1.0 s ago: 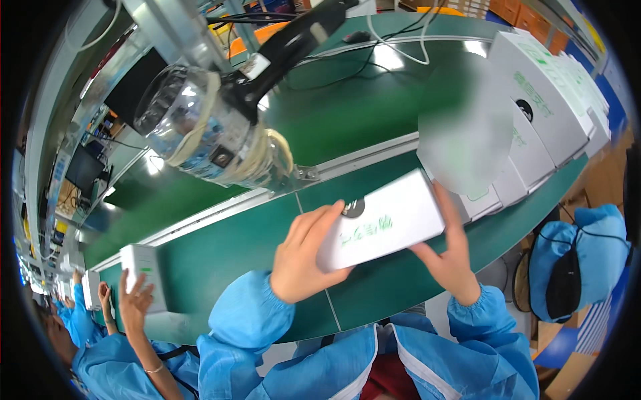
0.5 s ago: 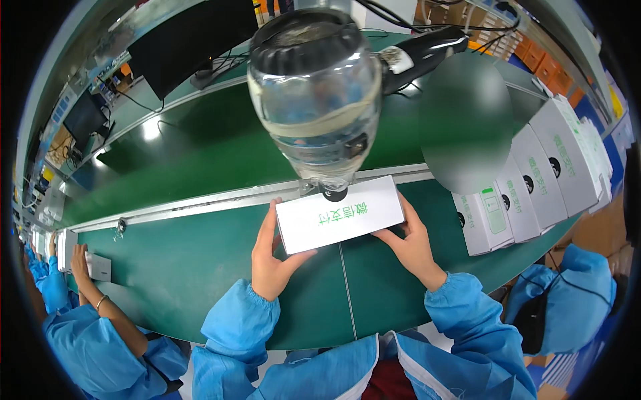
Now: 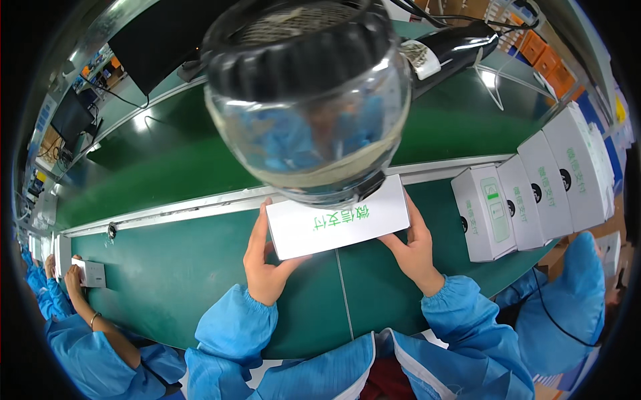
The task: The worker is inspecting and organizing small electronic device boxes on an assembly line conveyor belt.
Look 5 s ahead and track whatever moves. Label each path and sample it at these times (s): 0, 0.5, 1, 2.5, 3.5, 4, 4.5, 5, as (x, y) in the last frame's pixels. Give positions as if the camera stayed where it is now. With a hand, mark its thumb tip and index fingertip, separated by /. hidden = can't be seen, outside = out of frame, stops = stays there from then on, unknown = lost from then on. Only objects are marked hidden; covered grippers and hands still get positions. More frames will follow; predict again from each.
white box with green print: (338, 220) (329, 216) (330, 214) (336, 210) (258, 251) (102, 283) stops
white box with green print: (484, 213) (484, 213) (484, 213) (484, 213) (484, 213) (479, 210) (383, 232) (346, 214)
left hand: (307, 254)/(266, 206) (302, 254)/(259, 206) (304, 256)/(251, 204) (309, 254)/(249, 202) (359, 327)/(360, 323) (345, 298)/(352, 285) (316, 282)/(317, 257) (311, 260)/(282, 218)
right hand: (377, 233)/(399, 189) (379, 235)/(398, 192) (380, 234)/(398, 191) (382, 230)/(400, 189) (306, 279)/(319, 224) (476, 254)/(499, 223) (411, 257)/(427, 217) (394, 240)/(413, 188)

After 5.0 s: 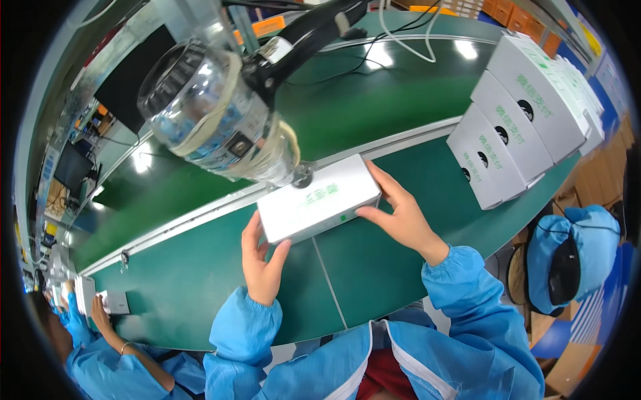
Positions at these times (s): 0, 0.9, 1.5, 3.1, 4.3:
left hand: (291, 245)/(260, 211) (277, 245)/(241, 214) (278, 245)/(240, 213) (277, 244)/(233, 213) (320, 283)/(303, 263)
right hand: (362, 213)/(369, 160) (346, 211)/(357, 162) (346, 209)/(357, 160) (345, 210)/(358, 161) (365, 210)/(368, 168)

